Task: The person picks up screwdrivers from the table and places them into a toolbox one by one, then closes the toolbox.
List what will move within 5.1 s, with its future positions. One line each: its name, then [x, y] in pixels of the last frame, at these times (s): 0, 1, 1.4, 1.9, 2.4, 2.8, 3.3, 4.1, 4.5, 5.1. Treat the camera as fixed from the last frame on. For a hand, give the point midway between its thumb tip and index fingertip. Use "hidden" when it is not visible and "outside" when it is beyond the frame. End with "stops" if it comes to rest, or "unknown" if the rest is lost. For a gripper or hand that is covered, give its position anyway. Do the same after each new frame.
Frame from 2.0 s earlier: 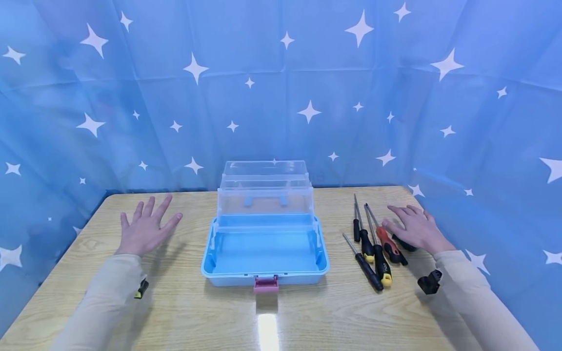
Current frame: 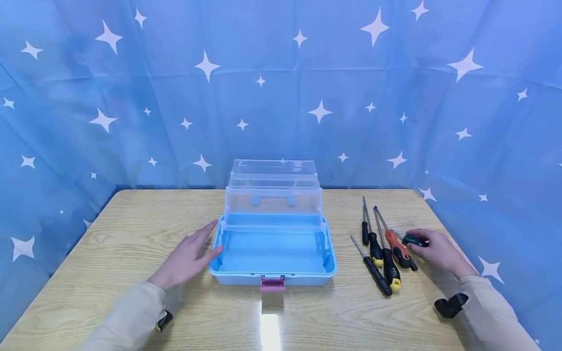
short green-handled screwdriver: [411, 239] [403, 222] [392, 215] [373, 210] [360, 201] [354, 194] [342, 182] [320, 175] [313, 175] [300, 176]
left hand: [225, 234] [234, 244] [234, 246] [234, 246] [234, 244] [237, 242] unknown
right hand: [414, 240] [407, 222] [395, 216] [377, 210] [364, 202] [357, 194] [346, 183] [325, 176] [318, 175] [305, 176]

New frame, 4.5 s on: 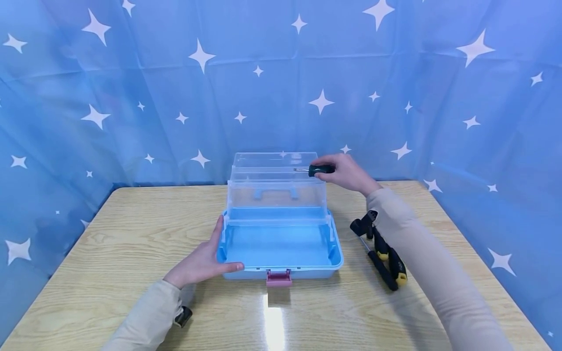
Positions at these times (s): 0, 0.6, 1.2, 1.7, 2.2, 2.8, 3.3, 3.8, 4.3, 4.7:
short green-handled screwdriver: [315, 170] [301, 171] [295, 175] stops
right hand: [321, 170] [307, 171] [302, 172] [323, 170] [344, 179] [378, 197] [393, 212] [404, 224] [408, 233] [407, 235]

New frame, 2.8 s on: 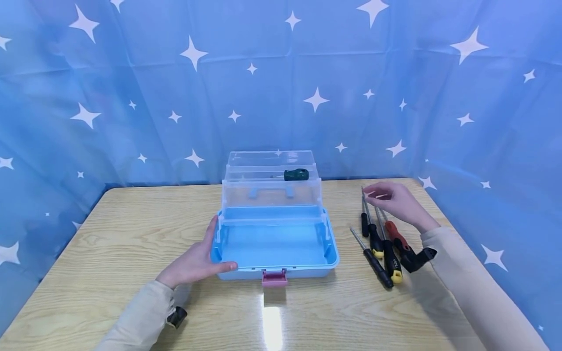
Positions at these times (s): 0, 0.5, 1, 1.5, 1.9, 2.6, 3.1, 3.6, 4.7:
red and black screwdriver: [391, 229] [391, 229] [391, 229] [391, 228] [391, 228] [391, 226] [393, 224] [399, 218] [394, 209]
right hand: [373, 195] [388, 210] [399, 222] [403, 231] [402, 233] [401, 231] [405, 229] [412, 223] [409, 215]

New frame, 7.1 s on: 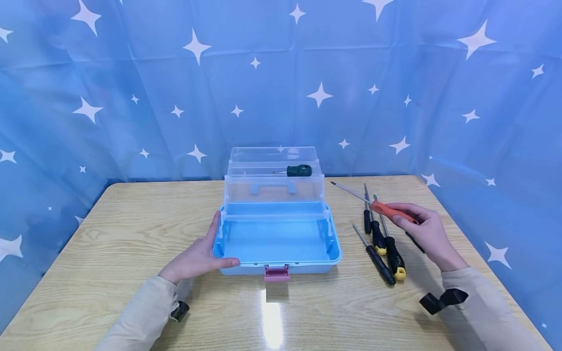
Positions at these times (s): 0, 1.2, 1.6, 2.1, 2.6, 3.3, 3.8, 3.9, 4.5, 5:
red and black screwdriver: [378, 207] [348, 217] [338, 220] [326, 224] [315, 229] [301, 234] [290, 244] [290, 245] [286, 258] [286, 258]
right hand: [399, 211] [369, 220] [360, 222] [348, 226] [336, 230] [323, 235] [312, 245] [311, 246] [326, 235] [356, 228]

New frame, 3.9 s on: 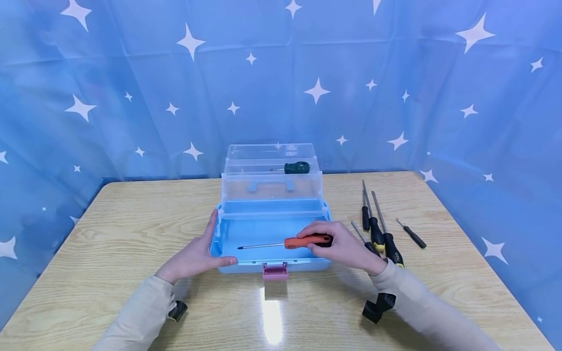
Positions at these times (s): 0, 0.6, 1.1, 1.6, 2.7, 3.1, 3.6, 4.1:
red and black screwdriver: [288, 243] [284, 256] stops
right hand: [309, 244] [324, 232] [354, 225] [368, 223] [389, 227] [394, 231] [396, 240] [400, 239]

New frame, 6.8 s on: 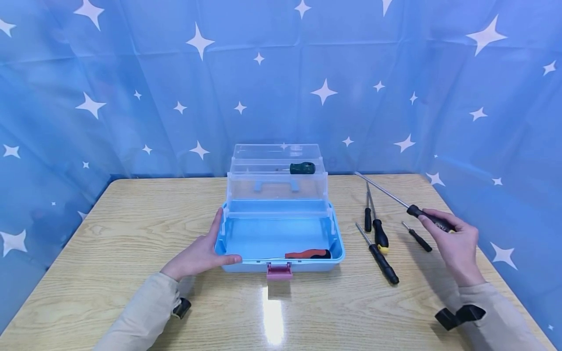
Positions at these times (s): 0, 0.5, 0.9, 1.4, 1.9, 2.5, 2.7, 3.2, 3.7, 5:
long black and yellow flathead screwdriver: [411, 209] [411, 209] [405, 208] [389, 212] [372, 217] [354, 225] [348, 227] [332, 234] [318, 239] [294, 242]
right hand: [431, 214] [434, 214] [429, 214] [416, 218] [399, 222] [382, 228] [377, 230] [361, 237] [347, 239] [316, 241]

